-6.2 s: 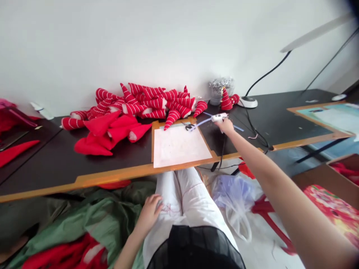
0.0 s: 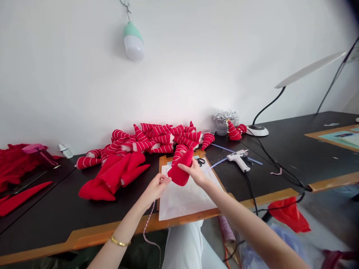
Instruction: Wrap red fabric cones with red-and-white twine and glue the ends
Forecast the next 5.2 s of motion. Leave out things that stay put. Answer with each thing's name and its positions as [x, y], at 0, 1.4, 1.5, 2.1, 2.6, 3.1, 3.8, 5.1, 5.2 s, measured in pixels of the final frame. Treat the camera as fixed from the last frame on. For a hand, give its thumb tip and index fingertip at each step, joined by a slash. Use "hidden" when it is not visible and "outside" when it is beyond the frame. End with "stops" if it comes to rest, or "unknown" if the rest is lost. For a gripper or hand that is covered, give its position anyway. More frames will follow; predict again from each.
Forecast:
white hot glue gun: [238, 158] [238, 158] [238, 158] [237, 155] [219, 141] [194, 163] hidden [191, 165] [191, 165]
plain red fabric cone: [181, 170] [175, 169] [176, 169] [176, 170] stops
red-and-white twine: [148, 220] [154, 208] [153, 210] [155, 208] [150, 218] [153, 211] stops
left hand: [171, 175]/[167, 181] [172, 158]/[170, 155] [173, 159]/[171, 156] [175, 160]/[174, 158] [173, 160]/[172, 157] [173, 159]/[172, 158] stops
right hand: [179, 163]/[180, 152] [174, 165]/[174, 162] [173, 166]/[173, 162] [240, 164]/[241, 161] [216, 147]/[214, 148] [186, 169]/[188, 172] unknown

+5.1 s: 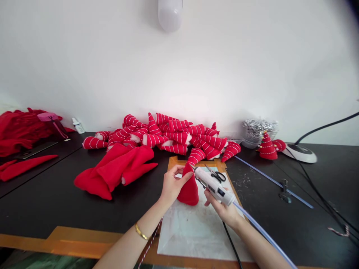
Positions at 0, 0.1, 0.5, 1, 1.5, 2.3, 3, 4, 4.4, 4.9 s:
white hot glue gun: [214, 187] [215, 187] [214, 188] [214, 188] [216, 168] [226, 167] [221, 169] [209, 174] [208, 174] [214, 170]
plain red fabric cone: [188, 188] [188, 188] [188, 189] [188, 188] [196, 194] [203, 185] [200, 192] [197, 202] [196, 203] [196, 197]
red-and-white twine: [152, 239] [152, 240] [151, 241] [152, 241] [152, 242] [158, 230] [155, 238] [162, 224] stops
left hand: [192, 173]/[188, 171] [192, 173]/[188, 171] [192, 173]/[188, 171] [192, 173]/[188, 170] [193, 174]/[189, 170] [186, 184]/[184, 179] [182, 182]/[180, 186] [193, 175]/[192, 175] [193, 175]/[190, 176] [188, 169]/[185, 171]
right hand: [204, 191]/[204, 193] [204, 191]/[204, 193] [203, 191]/[204, 195] [203, 190]/[204, 195] [199, 178]/[199, 170] [210, 170]/[210, 162] [204, 175]/[203, 165] [195, 186]/[193, 174] [195, 188]/[194, 178] [203, 174]/[200, 177]

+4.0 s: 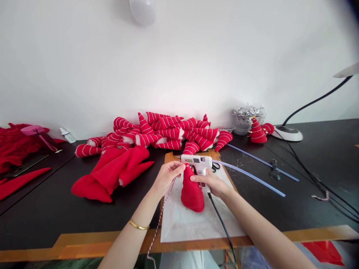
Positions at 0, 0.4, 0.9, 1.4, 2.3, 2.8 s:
plain red fabric cone: [192, 192] [192, 192] [191, 188] [184, 181] stops
left hand: [186, 167]/[185, 168] [186, 167]/[184, 169] [181, 163]/[178, 165] [172, 158]/[171, 161] stops
right hand: [189, 178]/[187, 167] [190, 179]/[188, 171] [195, 165]/[193, 169] [190, 176]/[190, 183] stops

